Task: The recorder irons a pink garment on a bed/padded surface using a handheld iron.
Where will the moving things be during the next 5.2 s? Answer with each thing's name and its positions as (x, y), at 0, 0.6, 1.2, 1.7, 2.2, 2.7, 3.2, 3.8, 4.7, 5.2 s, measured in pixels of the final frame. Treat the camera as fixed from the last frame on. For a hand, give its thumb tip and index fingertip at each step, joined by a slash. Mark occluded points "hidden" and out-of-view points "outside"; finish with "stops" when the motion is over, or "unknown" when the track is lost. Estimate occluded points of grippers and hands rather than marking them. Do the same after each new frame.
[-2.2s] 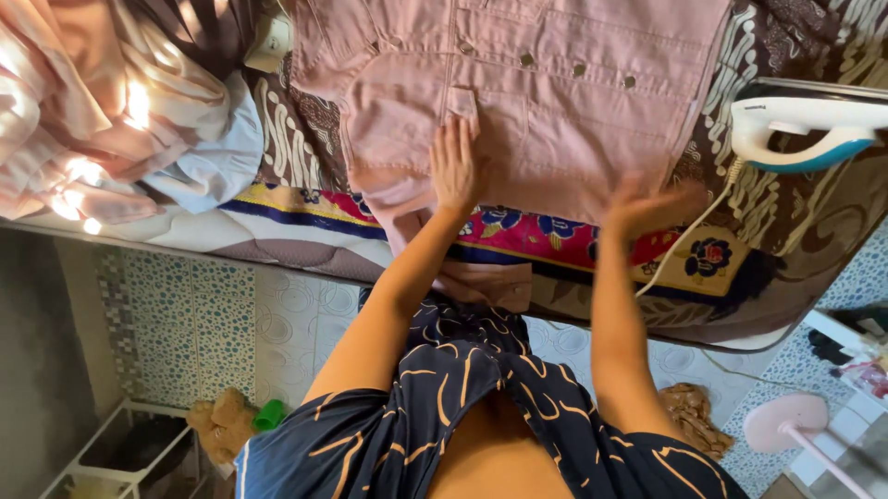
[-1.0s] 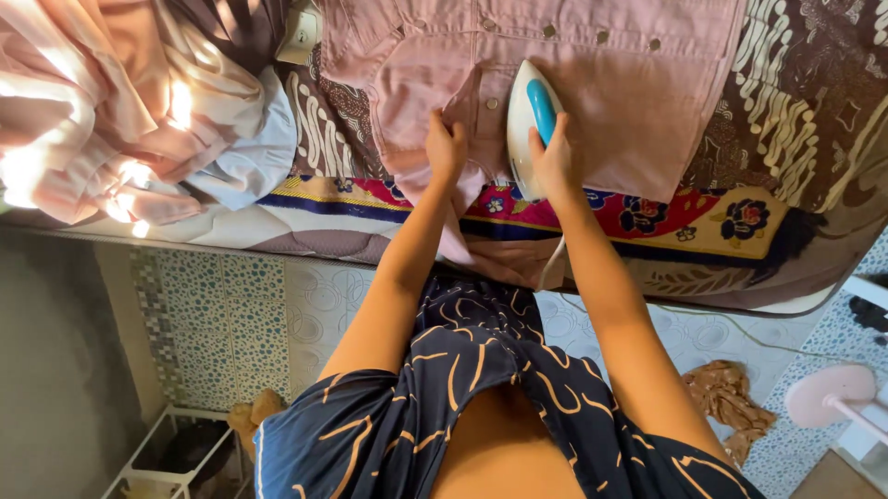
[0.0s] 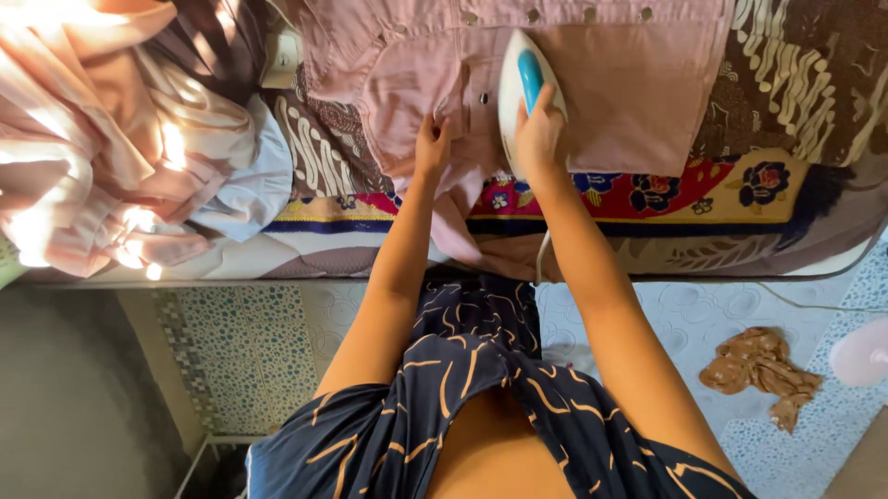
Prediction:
white and blue iron: (530, 103) (545, 104) (632, 104) (679, 110) (600, 124) (517, 137) (503, 132) (681, 135) (684, 31) (677, 32)
pink button-up shirt: (513, 76) (496, 82) (496, 82) (496, 82) (489, 95) (504, 89) (502, 76) (496, 60) (513, 8) (513, 8)
left hand: (450, 119)/(447, 118) (480, 145)/(475, 102) (488, 148)/(470, 101) (483, 161)/(463, 130) (447, 168)/(444, 167) (435, 171)/(435, 166) (435, 176)/(435, 173) (449, 170)/(443, 165) (478, 83)/(456, 44) (481, 79)/(464, 41)
right hand: (522, 98)/(545, 87) (548, 101)/(573, 94) (641, 95)/(663, 98) (686, 118)/(706, 104) (606, 131)/(600, 119) (527, 142)/(526, 134) (504, 137)/(505, 128) (689, 132)/(696, 108) (688, 20)/(735, 1) (681, 32)/(702, 5)

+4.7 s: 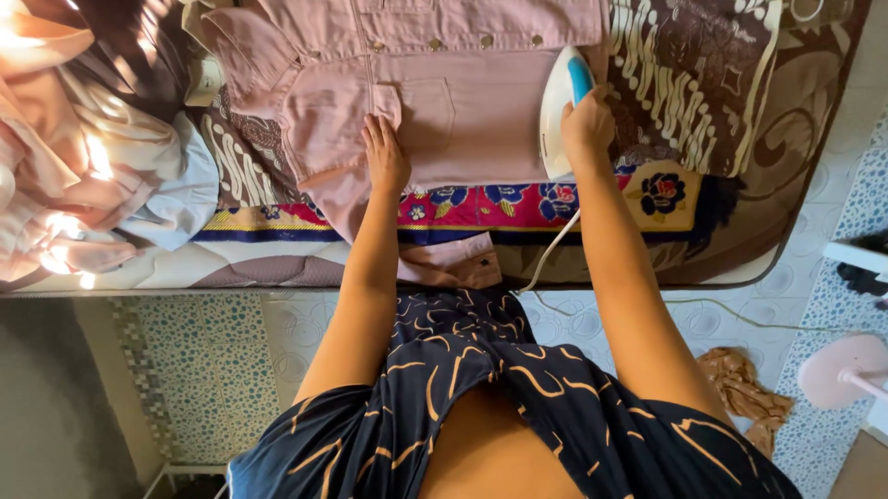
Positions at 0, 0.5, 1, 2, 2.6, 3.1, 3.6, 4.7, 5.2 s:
white and blue iron: (569, 111) (562, 112) (590, 69) (379, 114) (388, 158) (360, 142) (334, 161) (361, 201) (276, 13)
pink button-up shirt: (423, 90) (423, 90) (423, 90) (426, 73) (415, 89) (435, 90) (426, 90) (412, 96) (416, 52)
left hand: (400, 145)/(377, 112) (402, 142)/(385, 110) (401, 149)/(383, 114) (302, 154)/(293, 154) (253, 96)/(245, 96) (334, 192)/(324, 192) (275, 123)/(267, 126) (253, 143)/(261, 148) (226, 57)/(221, 73)
right hand: (572, 103)/(606, 90) (565, 113)/(579, 92) (597, 73)/(595, 45) (387, 109)/(409, 101) (383, 148)/(407, 133) (351, 139)/(369, 121) (328, 162)/(344, 143) (356, 195)/(366, 177) (265, 12)/outside

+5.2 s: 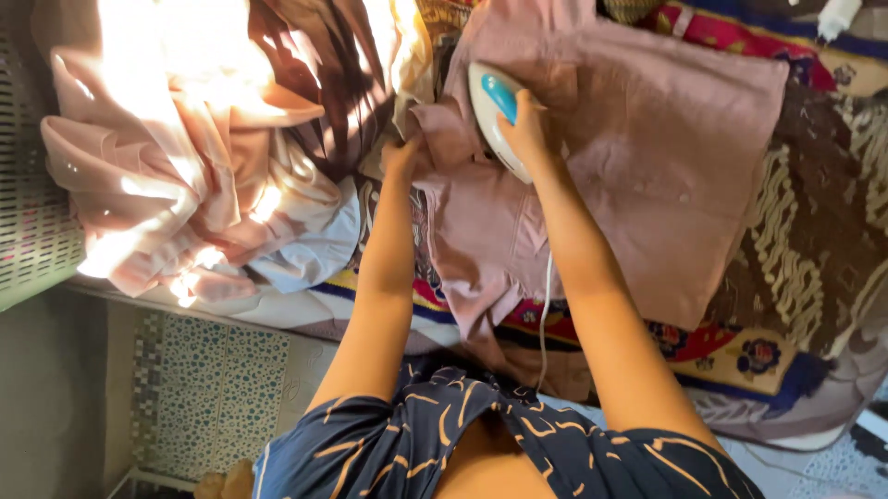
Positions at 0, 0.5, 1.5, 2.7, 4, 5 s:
white and blue iron: (505, 116) (510, 114) (530, 72) (536, 105) (601, 111) hidden
pink button-up shirt: (604, 173) (574, 162) (585, 156) (585, 156) (602, 174) (578, 165)
left hand: (424, 129)/(403, 137) (399, 142)/(388, 146) (441, 125)/(422, 100) (425, 138)/(415, 103) (542, 117)/(539, 107) (548, 136)/(547, 116)
right hand: (498, 114)/(519, 100) (498, 116)/(508, 94) (540, 70)/(544, 53) (532, 92)/(565, 84) (602, 92)/(636, 79) unknown

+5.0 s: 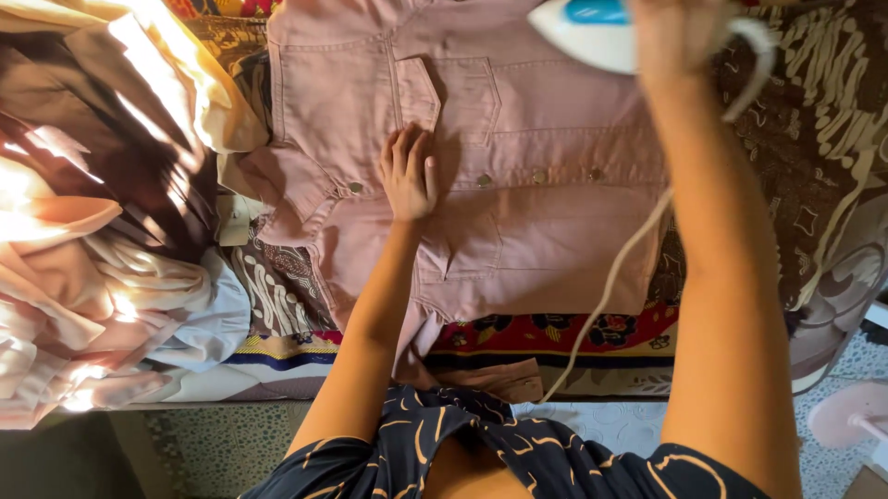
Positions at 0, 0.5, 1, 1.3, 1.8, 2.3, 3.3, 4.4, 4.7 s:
white and blue iron: hidden hidden (619, 44) (560, 106) (552, 115) (616, 126) (640, 139) (649, 176) (694, 252)
left hand: (430, 155)/(423, 132) (425, 156)/(420, 131) (426, 155)/(424, 133) (423, 157)/(421, 134) (424, 160)/(423, 136) (406, 166)/(399, 139) (451, 162)/(438, 135) (516, 173)/(506, 139) (501, 178)/(491, 143)

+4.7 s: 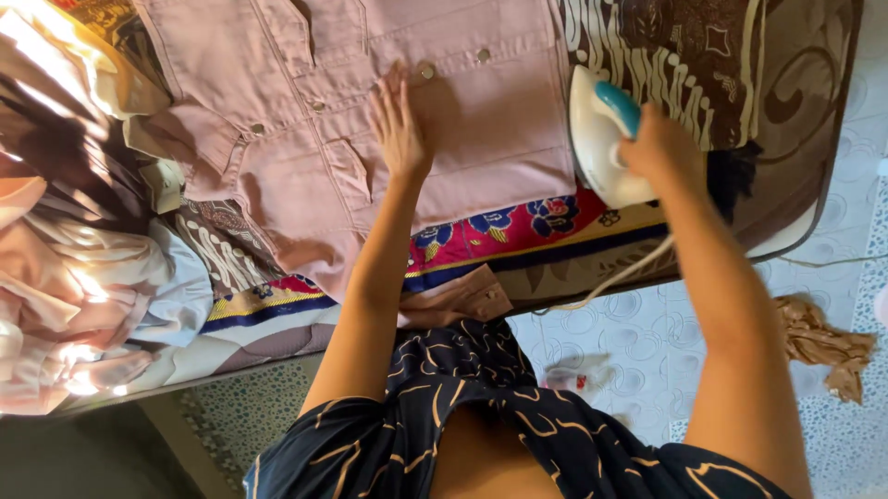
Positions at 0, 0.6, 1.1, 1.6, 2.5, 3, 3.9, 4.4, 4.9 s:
white and blue iron: (610, 136) (672, 41) (649, 43) (613, 73) stops
pink button-up shirt: (368, 118) (368, 118) (368, 118) (402, 163) (353, 157) (365, 101) (370, 103) (371, 123) (383, 151)
left hand: (425, 115)/(402, 80) (432, 165)/(412, 134) (477, 242)/(462, 225) (466, 263)/(461, 258) (309, 221)/(317, 213) unknown
right hand: (623, 144)/(643, 118) (654, 55)/(713, 43) (646, 44)/(693, 21) (480, 262)/(470, 243) (489, 205)/(485, 182) (518, 82)/(540, 58) (563, 81)/(577, 88) (561, 113)/(575, 117) (566, 152)/(580, 154)

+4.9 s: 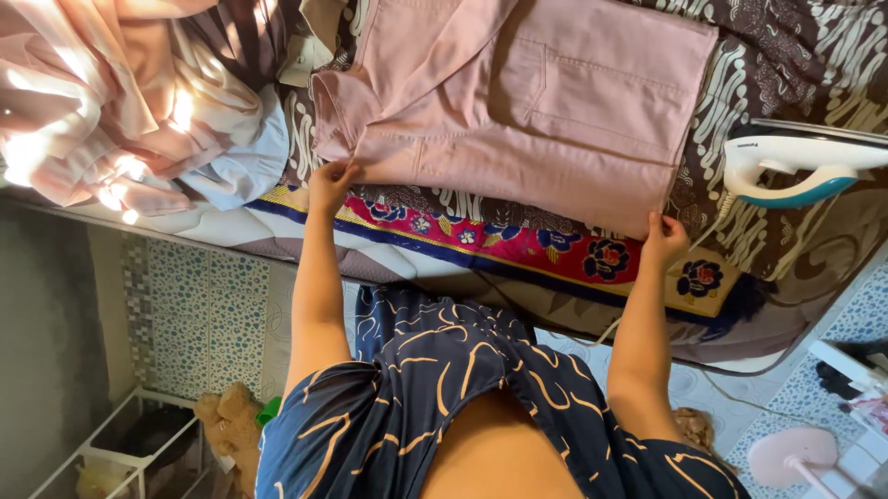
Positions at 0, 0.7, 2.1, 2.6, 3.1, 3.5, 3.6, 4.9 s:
white and blue iron: (801, 166) (801, 166) (801, 166) (801, 166) (801, 166) (801, 166) (801, 166) (537, 149)
pink button-up shirt: (520, 111) (509, 79) (529, 129) (514, 118) (499, 105) (492, 98) stops
left hand: (360, 164)/(354, 164) (445, 149)/(434, 125) (425, 179)/(403, 148) (507, 160)/(508, 137) (578, 181)/(591, 131) (648, 169)/(666, 131) (638, 175)/(657, 135) (404, 145)/(395, 114)
right hand: (652, 207)/(658, 215) outside (654, 205)/(655, 212) (679, 154)/(687, 158) (660, 174)/(665, 195) (654, 202)/(668, 209) (665, 198)/(697, 210) (545, 160)/(548, 147)

